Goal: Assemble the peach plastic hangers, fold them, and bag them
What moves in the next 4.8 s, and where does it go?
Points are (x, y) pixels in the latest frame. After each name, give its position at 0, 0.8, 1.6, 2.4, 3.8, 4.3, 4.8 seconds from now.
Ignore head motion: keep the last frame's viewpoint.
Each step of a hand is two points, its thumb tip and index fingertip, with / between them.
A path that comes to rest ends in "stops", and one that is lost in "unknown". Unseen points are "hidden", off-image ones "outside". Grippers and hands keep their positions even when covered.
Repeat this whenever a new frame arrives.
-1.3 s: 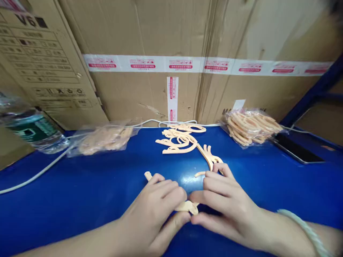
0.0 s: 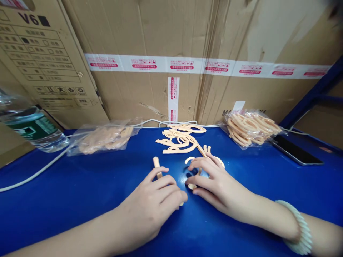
peach curved hanger arm: (160, 177) (163, 162) (162, 163) (163, 161) (159, 166) stops
peach hanger hook: (192, 167) (188, 165) (180, 157) stops
peach curved hanger arm: hidden hidden (177, 137) (199, 134) (152, 189) (160, 189) (157, 244)
peach hanger hook: hidden hidden hidden (201, 128) (172, 177) (174, 194) hidden
peach curved hanger arm: hidden hidden hidden (205, 122) (192, 195) (184, 198) (181, 198)
peach hanger end piece: hidden hidden hidden hidden (214, 170) (212, 145) (222, 179)
peach hanger end piece: hidden hidden hidden hidden (147, 158) (169, 170) (184, 219)
left hand: (175, 197)/(185, 204) (173, 184)/(179, 186) (193, 230)/(204, 206) (167, 187)/(178, 178) (157, 167)/(157, 186) (175, 180)/(171, 190) (189, 196)/(180, 196)
right hand: (195, 185)/(188, 186) (202, 175)/(184, 169) (187, 152)/(176, 129) (207, 133)/(211, 134) (197, 181)/(197, 185) (204, 163)/(205, 164) (193, 192)/(203, 191)

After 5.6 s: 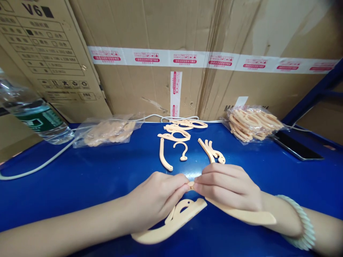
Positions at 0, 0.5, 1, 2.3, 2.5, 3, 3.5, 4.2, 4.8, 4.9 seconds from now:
peach curved hanger arm: (161, 232) (161, 234) (161, 217) (162, 197) (162, 198) (162, 197) (164, 194) (167, 181) (166, 179) (166, 178)
peach hanger hook: hidden hidden hidden (179, 187) (179, 187) (179, 186) (179, 183) (184, 169) (184, 165) (184, 165)
peach curved hanger arm: (186, 188) (186, 187) (181, 178) (187, 193) (187, 193) (186, 192) (187, 189) (203, 168) (219, 169) (220, 169)
peach hanger end piece: (241, 213) (251, 230) (284, 176) (217, 152) (218, 152) (218, 151) (218, 144) stops
peach hanger end piece: (185, 212) (187, 212) (185, 196) (168, 173) (169, 173) (168, 173) (168, 170) (162, 160) (156, 157) (156, 157)
left hand: (187, 184)/(183, 202) (188, 184)/(183, 201) (188, 172)/(188, 189) (184, 156)/(190, 161) (185, 156)/(191, 161) (182, 156)/(189, 160) (177, 156)/(188, 155) (179, 162)/(182, 174) (174, 159)/(180, 171) (174, 159)/(180, 172)
right hand: (203, 192)/(193, 195) (210, 199)/(192, 195) (233, 162)/(220, 171) (216, 152)/(222, 152) (220, 152)/(225, 152) (223, 156)/(226, 154) (204, 186)/(194, 178) (197, 192)/(189, 190) (200, 185)/(202, 196) (200, 186)/(201, 195)

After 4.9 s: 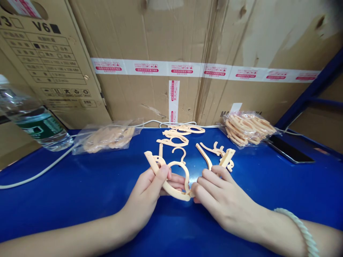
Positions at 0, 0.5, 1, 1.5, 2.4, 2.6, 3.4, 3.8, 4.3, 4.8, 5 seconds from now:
peach curved hanger arm: (166, 184) (162, 183) (163, 183) (163, 183) (168, 184) (172, 186) (173, 173) (172, 180) (172, 188) (166, 186) (158, 185)
peach hanger hook: (182, 171) (177, 170) (177, 169) (178, 170) (182, 170) (189, 174) (175, 201) (169, 209) (168, 211) (166, 214) (159, 202)
peach curved hanger arm: (217, 173) (222, 159) (204, 155) stops
peach hanger end piece: (155, 163) (154, 161) (155, 161) (155, 160) (164, 163) (173, 165) (215, 190) (217, 201) (216, 210) (209, 168) (223, 142)
left hand: (173, 165)/(179, 178) (171, 160)/(171, 174) (173, 161)/(173, 175) (173, 161)/(173, 174) (179, 174)/(180, 174) (181, 179)/(186, 173) (173, 179)/(185, 164) (174, 182)/(185, 172) (177, 185)/(179, 185) (177, 175)/(176, 183) (171, 164)/(174, 173)
right hand: (198, 191)/(200, 200) (206, 169)/(203, 174) (203, 172)/(201, 180) (207, 173)/(204, 180) (200, 196)/(185, 182) (197, 205)/(183, 201) (198, 169)/(196, 167) (194, 178)/(190, 191) (188, 187)/(189, 204) (203, 167)/(202, 180) (223, 145)/(217, 146)

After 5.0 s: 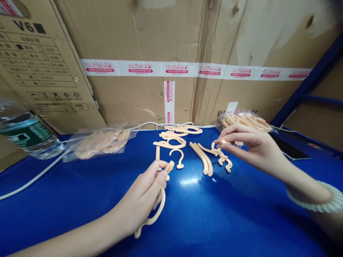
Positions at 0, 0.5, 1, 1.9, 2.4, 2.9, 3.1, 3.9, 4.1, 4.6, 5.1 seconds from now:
peach curved hanger arm: (155, 191) (162, 201) (168, 189) (159, 197) (152, 169) (153, 167) (153, 167) (153, 161) (153, 161) (154, 155) (147, 154)
peach hanger hook: (157, 211) (182, 197) (189, 171) (203, 183) (199, 174) (184, 159) (177, 157) stops
peach hanger end piece: (221, 143) (217, 152) (218, 154) (218, 154) (218, 154) (218, 154) (218, 154) (218, 154) (218, 154) (220, 153) (218, 148)
left hand: (168, 169)/(172, 177) (173, 168)/(166, 168) (169, 164)/(163, 161) (179, 211)/(179, 223) (164, 189)/(169, 191) (153, 179)/(163, 172) (153, 181)/(163, 174) (155, 187)/(169, 182) (158, 184)/(169, 181) (160, 174)/(165, 171) (153, 170)/(158, 171)
right hand: (221, 147)/(216, 147) (225, 152)/(207, 153) (193, 204)/(186, 198) (190, 217)/(193, 213) (196, 184)/(193, 183) (181, 171)/(179, 169) (176, 170)/(174, 168) (208, 143)/(205, 145) (215, 149)/(208, 142) (225, 168)/(210, 153) (221, 159)/(212, 140)

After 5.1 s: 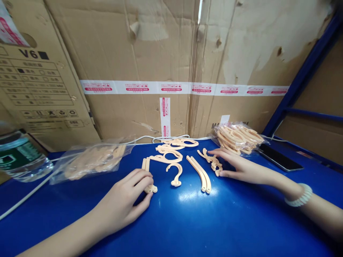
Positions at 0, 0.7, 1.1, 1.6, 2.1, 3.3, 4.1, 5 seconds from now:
peach hanger hook: (175, 173) (175, 173) (175, 173) (175, 173) (176, 171) hidden (173, 162) (173, 162)
peach hanger hook: (176, 172) (176, 172) (176, 172) (176, 172) (178, 170) hidden (176, 161) (176, 161)
peach folding hanger: (169, 156) (168, 158) (167, 156) (179, 137) (202, 141) (182, 172) (158, 186) (176, 231)
peach hanger end piece: hidden hidden hidden hidden hidden hidden (208, 169) (223, 206)
peach curved hanger arm: hidden hidden hidden hidden hidden (195, 168) (186, 191) (180, 206)
left hand: (149, 190)/(154, 191) (168, 248)/(176, 235) (162, 230)/(170, 207) (163, 232)/(164, 187) (177, 191)/(184, 179) (183, 174)/(180, 181) (141, 176)/(145, 190) (184, 206)/(181, 224)
right hand: (219, 174)/(208, 153) (179, 164)/(171, 160) (176, 162)/(176, 160) (188, 148)/(192, 144) (214, 163)/(219, 159) (196, 221)/(189, 200) (203, 174)/(204, 179) (199, 204)/(185, 209)

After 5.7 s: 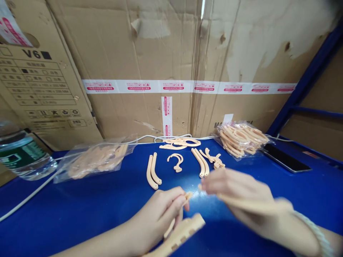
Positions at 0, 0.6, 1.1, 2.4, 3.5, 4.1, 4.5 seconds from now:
peach folding hanger: (177, 232) (163, 215) (167, 214) (173, 203) (167, 195) (166, 191) (173, 193)
peach hanger end piece: (255, 206) (223, 158) (219, 162) stops
peach curved hanger arm: (182, 201) (178, 214) (182, 195) (201, 196) (200, 159) (200, 158) (203, 164)
left hand: (191, 196)/(187, 215) (177, 179)/(183, 183) (177, 177)/(184, 174) (179, 192)/(177, 207) (174, 180)/(170, 201) (178, 198)/(174, 196) (175, 190)/(180, 194)
right hand: (214, 192)/(202, 195) (223, 158)/(215, 155) (189, 250)/(176, 245) (195, 216)/(194, 219) (206, 172)/(196, 176) (203, 180)/(192, 171) (201, 216)/(186, 212)

